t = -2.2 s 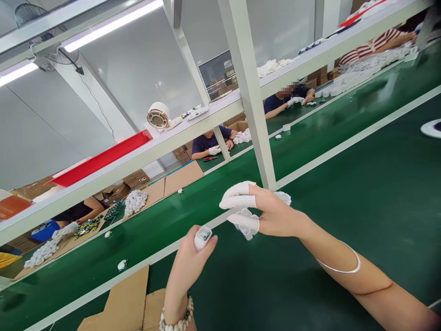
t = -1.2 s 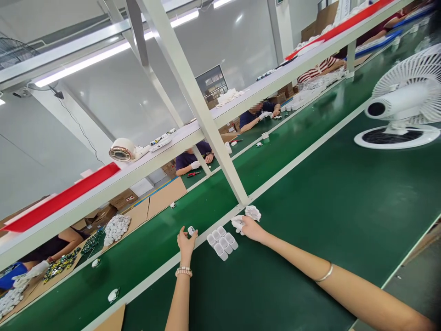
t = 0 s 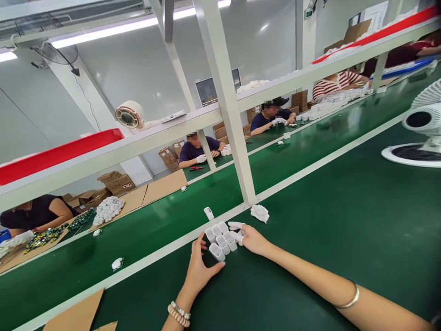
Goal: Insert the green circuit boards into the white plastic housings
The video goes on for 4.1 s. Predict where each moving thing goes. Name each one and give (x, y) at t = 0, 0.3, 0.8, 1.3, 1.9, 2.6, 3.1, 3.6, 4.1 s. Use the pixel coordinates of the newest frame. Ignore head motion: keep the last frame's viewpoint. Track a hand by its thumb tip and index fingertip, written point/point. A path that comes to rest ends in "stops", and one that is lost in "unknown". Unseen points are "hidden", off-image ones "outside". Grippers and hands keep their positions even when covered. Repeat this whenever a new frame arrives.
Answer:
left hand: (220, 262)/(204, 233) (216, 258)/(206, 234) (205, 251)/(203, 255) (218, 256)/(210, 250) (218, 256)/(213, 248) (218, 257)/(213, 246) (217, 256)/(213, 243) (216, 258)/(211, 247) (219, 264)/(213, 248)
right hand: (232, 235)/(228, 224) (230, 235)/(227, 224) (229, 238)/(228, 224) (230, 237)/(227, 225) (230, 239)/(226, 226) (230, 245)/(227, 224) (232, 251)/(223, 226) (230, 242)/(228, 220) (179, 226)/(181, 220)

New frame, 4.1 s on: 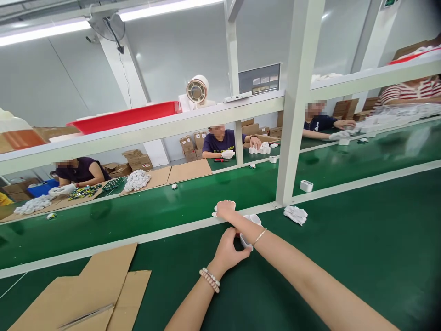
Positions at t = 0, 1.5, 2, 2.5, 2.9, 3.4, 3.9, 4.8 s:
white plastic housing: (245, 241) (250, 253) (251, 252) (253, 252) (255, 253) (250, 252) (256, 262) (265, 276)
green circuit board with white cap: hidden (287, 248) (282, 247) (280, 247) (276, 248) (270, 247) (276, 258) (286, 271)
left hand: (249, 249)/(245, 234) (245, 250)/(253, 238) (245, 248)/(253, 237) (246, 248)/(254, 238) (249, 250)/(257, 239) (256, 253)/(253, 243) (263, 267)/(260, 254) (263, 266)/(267, 254)
right hand: (211, 207)/(212, 202) (270, 265)/(262, 246) (268, 263)/(260, 245) (266, 263)/(258, 244) (264, 263)/(258, 239) (265, 266)/(254, 247) (265, 272)/(254, 249) (271, 302)/(251, 236)

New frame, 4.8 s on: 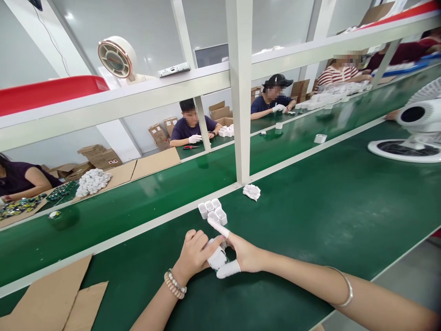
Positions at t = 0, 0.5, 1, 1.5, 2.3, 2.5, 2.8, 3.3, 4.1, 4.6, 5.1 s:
white plastic housing: (217, 258) (219, 258) (220, 262) (222, 263) (225, 265) (222, 261) (221, 256) (217, 256) (218, 260) (219, 262) (221, 264)
green circuit board with white cap: (218, 259) (220, 258) (220, 263) (222, 264) (225, 267) (222, 262) (221, 254) (218, 253) (221, 258) (222, 260) (225, 262)
left hand: (217, 249)/(221, 236) (223, 256)/(224, 240) (226, 261)/(224, 244) (231, 261)/(227, 250) (235, 265)/(230, 252) (235, 265)/(230, 253) (231, 260)/(227, 254) (230, 260)/(220, 262) (231, 266)/(218, 269) (231, 270)/(218, 269) (232, 272)/(219, 270)
right hand: (219, 282)/(208, 223) (218, 273)/(206, 223) (222, 275)/(206, 227) (223, 273)/(207, 228) (222, 266)/(207, 230) (224, 273)/(206, 231) (224, 275)/(206, 232) (224, 248)/(218, 239) (224, 253)/(215, 243) stops

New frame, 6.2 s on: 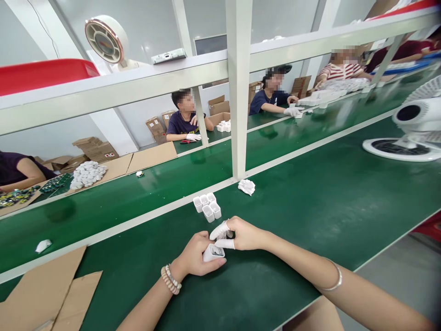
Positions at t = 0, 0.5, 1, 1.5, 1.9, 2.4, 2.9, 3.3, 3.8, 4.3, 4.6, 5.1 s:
white plastic housing: (214, 253) (214, 253) (213, 253) (214, 255) (215, 254) (214, 254) (214, 253) (213, 255) (210, 245) (212, 241) (211, 238) (208, 230)
green circuit board with white cap: (217, 251) (217, 251) (216, 252) (218, 253) (218, 253) (217, 252) (217, 252) (217, 253) (214, 244) (216, 243) (215, 239) hidden
left hand: (224, 261)/(212, 260) (224, 261)/(212, 260) (224, 261)/(210, 261) (224, 263)/(213, 261) (225, 262)/(215, 260) (225, 260)/(217, 257) (224, 259)/(212, 259) (224, 260)/(212, 257) (221, 247)/(215, 249) (213, 237)/(211, 237) (207, 233)/(209, 233) (206, 229)/(205, 219)
right hand: (218, 246)/(209, 241) (222, 247)/(209, 242) (220, 247)/(208, 242) (217, 248)/(207, 240) (216, 246)/(205, 238) (215, 244)/(205, 236) (217, 245)/(207, 239) (219, 248)/(212, 244) (216, 243)/(207, 232) (219, 238)/(205, 229) (219, 239)/(204, 225) (215, 237)/(208, 212)

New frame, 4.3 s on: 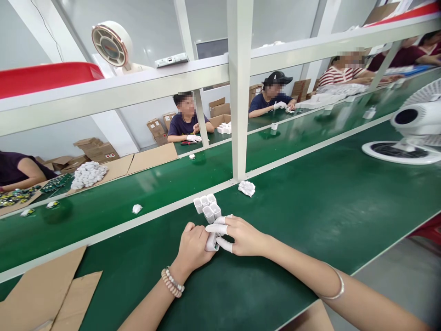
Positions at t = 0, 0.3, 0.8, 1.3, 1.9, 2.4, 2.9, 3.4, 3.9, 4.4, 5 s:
white plastic housing: (212, 242) (212, 238) (207, 231) (195, 181) (257, 155) stops
white plastic housing: (198, 205) (198, 205) (198, 205) (195, 209) (191, 214) (186, 220) (201, 236) stops
green circuit board with white cap: (137, 209) (137, 209) (137, 209) (137, 209) (137, 209) (156, 195) (196, 238) (202, 232) (200, 231) stops
left hand: (214, 238)/(211, 238) (208, 234)/(209, 234) (206, 229)/(205, 220) (196, 218)/(198, 211) (197, 217)/(193, 207) (193, 215)/(187, 215) (203, 231)/(204, 228) (205, 231)/(206, 232) (207, 230)/(206, 231) (206, 232)/(206, 232) (203, 231)/(206, 231)
right hand: (219, 239)/(205, 229) (219, 240)/(204, 225) (215, 238)/(209, 213) (202, 184)/(198, 178) (172, 195)/(172, 190) (180, 195)/(180, 187) (210, 245)/(204, 224) (210, 248)/(204, 225) (207, 246)/(202, 227) (208, 247)/(202, 222) (212, 243)/(202, 220)

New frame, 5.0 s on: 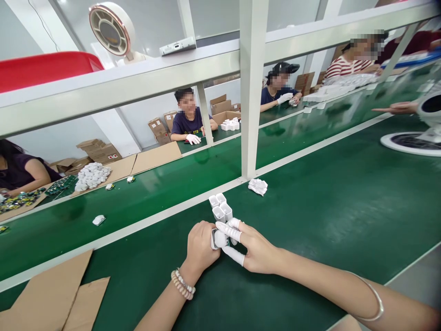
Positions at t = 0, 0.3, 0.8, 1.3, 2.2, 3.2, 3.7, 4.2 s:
white plastic housing: (216, 240) (216, 240) (213, 237) (211, 239) (221, 233) (193, 184) stops
white plastic housing: (218, 214) (218, 214) (218, 214) (218, 214) (218, 214) (225, 224) hidden hidden
green circuit board with white cap: (99, 220) (99, 220) (99, 220) (99, 220) (99, 220) (99, 220) (99, 220) (115, 220)
left hand: (215, 234)/(218, 234) (216, 237)/(218, 235) (210, 237)/(214, 234) (212, 237)/(215, 237) (220, 235)/(215, 211) (228, 234)/(222, 220) unknown
right hand: (227, 248)/(215, 223) (226, 253)/(215, 222) (227, 251)/(219, 221) (224, 261)/(214, 247) (227, 242)/(219, 224) (178, 189)/(178, 183) (164, 197)/(165, 192) (162, 197)/(165, 192)

